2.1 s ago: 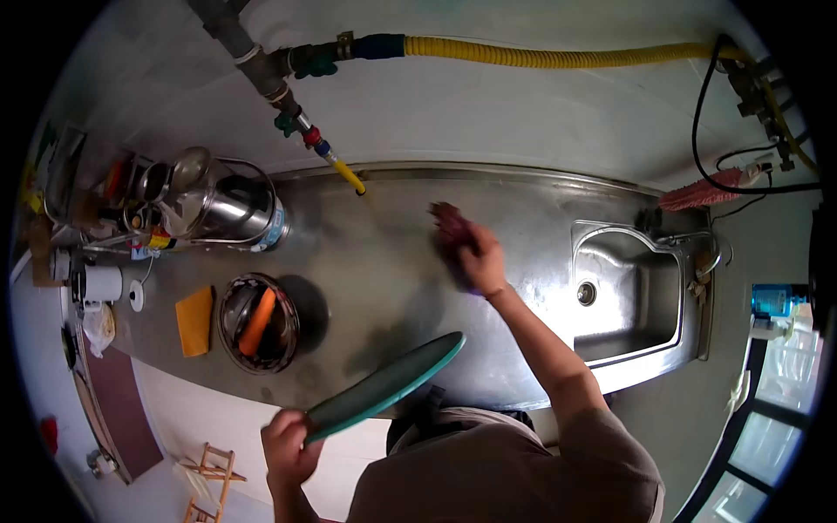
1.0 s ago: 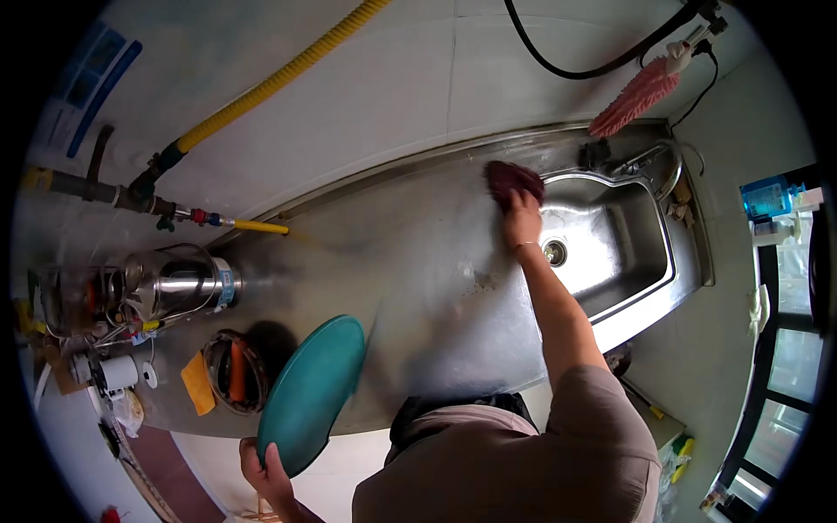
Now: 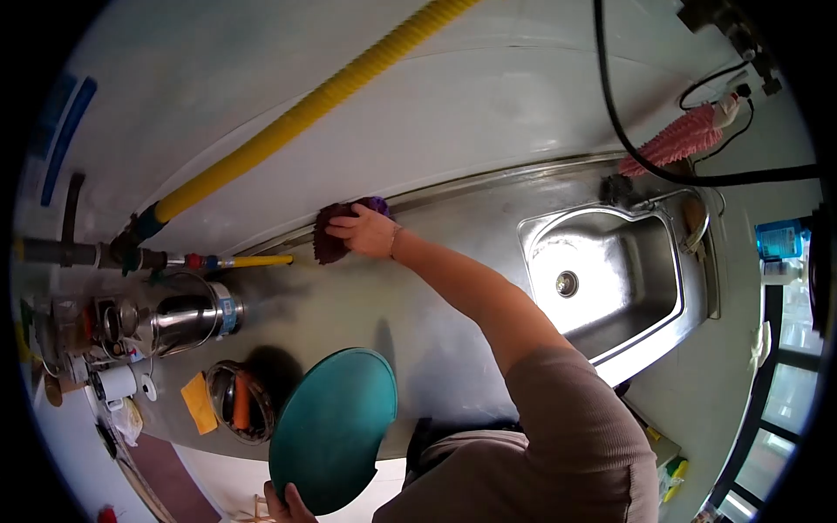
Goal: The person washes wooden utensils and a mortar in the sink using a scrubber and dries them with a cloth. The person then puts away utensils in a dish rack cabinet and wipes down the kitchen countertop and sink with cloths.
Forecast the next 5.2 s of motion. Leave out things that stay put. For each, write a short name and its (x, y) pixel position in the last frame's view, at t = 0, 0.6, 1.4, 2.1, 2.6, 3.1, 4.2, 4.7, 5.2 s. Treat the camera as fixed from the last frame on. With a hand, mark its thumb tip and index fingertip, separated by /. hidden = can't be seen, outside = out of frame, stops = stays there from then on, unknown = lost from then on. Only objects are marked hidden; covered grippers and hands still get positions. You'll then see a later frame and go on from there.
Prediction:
round teal cutting board: (332, 429) (377, 426) (384, 416) (387, 428) (404, 438) (374, 454) (271, 498) (263, 495) (282, 487)
maroon chenille cleaning cloth: (343, 228) (546, 171) (609, 168) (516, 184) (490, 258) (468, 234) (383, 391) (313, 362) (507, 268)
left hand: (287, 484)/(286, 486) (331, 486)/(330, 493) (332, 471)/(331, 479) (339, 482)/(339, 486) (356, 490)/(353, 493) (346, 508)/(343, 513) outside outside outside
right hand: (355, 245)/(354, 243) (557, 181)/(556, 174) (607, 170)/(615, 160) (515, 206)/(508, 185) (496, 272)/(491, 271) (491, 219)/(470, 219) (417, 400)/(388, 388) (334, 381)/(319, 366) (513, 283)/(515, 269)

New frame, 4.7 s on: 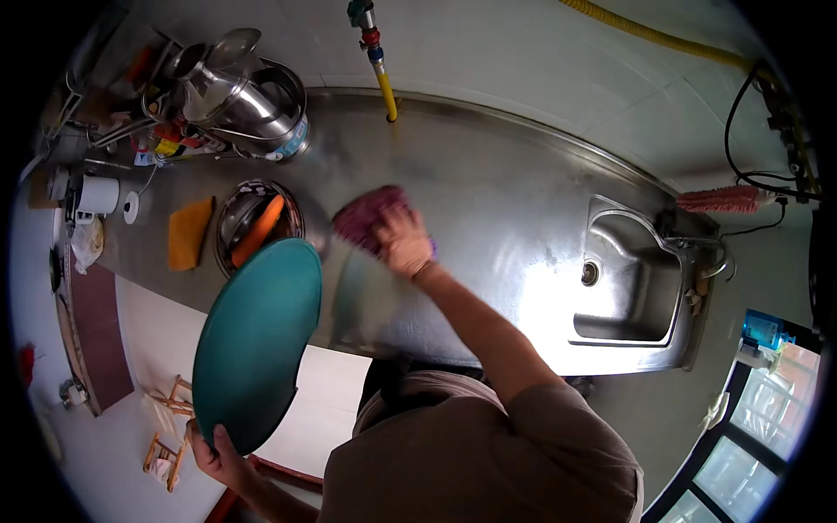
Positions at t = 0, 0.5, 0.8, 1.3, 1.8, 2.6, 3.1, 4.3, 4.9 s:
round teal cutting board: (256, 343) (303, 331) (303, 326) (289, 310) (283, 305) (288, 290) (292, 303) (323, 288) (324, 275)
maroon chenille cleaning cloth: (373, 218) (577, 220) (398, 165) (350, 120) (491, 112) (425, 92) (567, 121) (656, 79) (567, 130)
left hand: (213, 425)/(213, 419) (248, 395)/(242, 397) (253, 386)/(243, 389) (239, 385)/(236, 383) (229, 372)/(226, 372) (237, 352)/(232, 359) (236, 355)/(232, 361) (254, 334)/(248, 343) (252, 316)/(247, 324)
right hand: (385, 247)/(377, 225) (578, 234)/(582, 225) (423, 167)/(418, 150) (352, 142)/(341, 129) (507, 120)/(503, 101) (426, 112)/(414, 100) (577, 135)/(575, 119) (653, 97)/(655, 80) (569, 124)/(582, 121)

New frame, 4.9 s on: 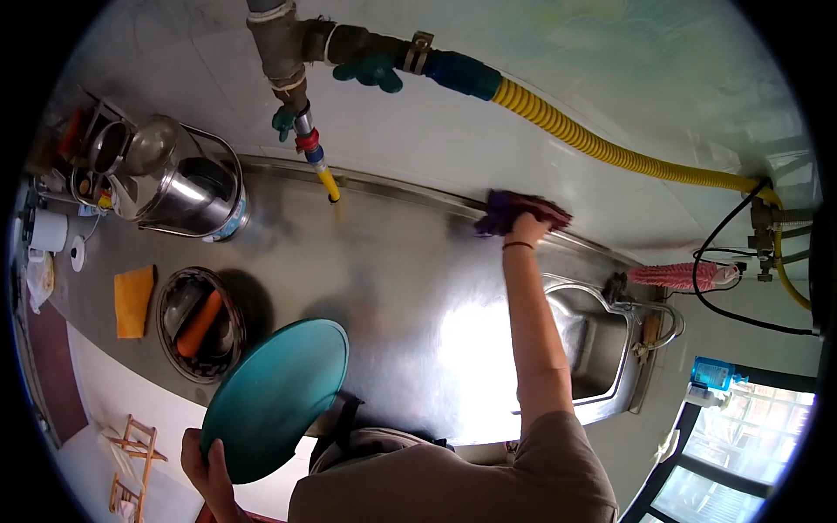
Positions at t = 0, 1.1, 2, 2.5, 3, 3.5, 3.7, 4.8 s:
round teal cutting board: (273, 397) (298, 406) (299, 429) (230, 463) outside outside outside (265, 519)
maroon chenille cleaning cloth: (522, 213) (521, 241) (415, 315) (488, 343) (417, 285) (297, 382) (345, 415) (512, 329)
left hand: (214, 442)/(210, 447) (236, 459)/(236, 461) (256, 495)/(255, 497) outside outside outside outside outside
right hand: (525, 208)/(539, 202) (518, 253)/(526, 244) (418, 337)/(409, 323) (481, 369)/(479, 357) (415, 302)/(411, 288) (309, 408)/(300, 399) (364, 439)/(351, 432) (506, 347)/(509, 334)

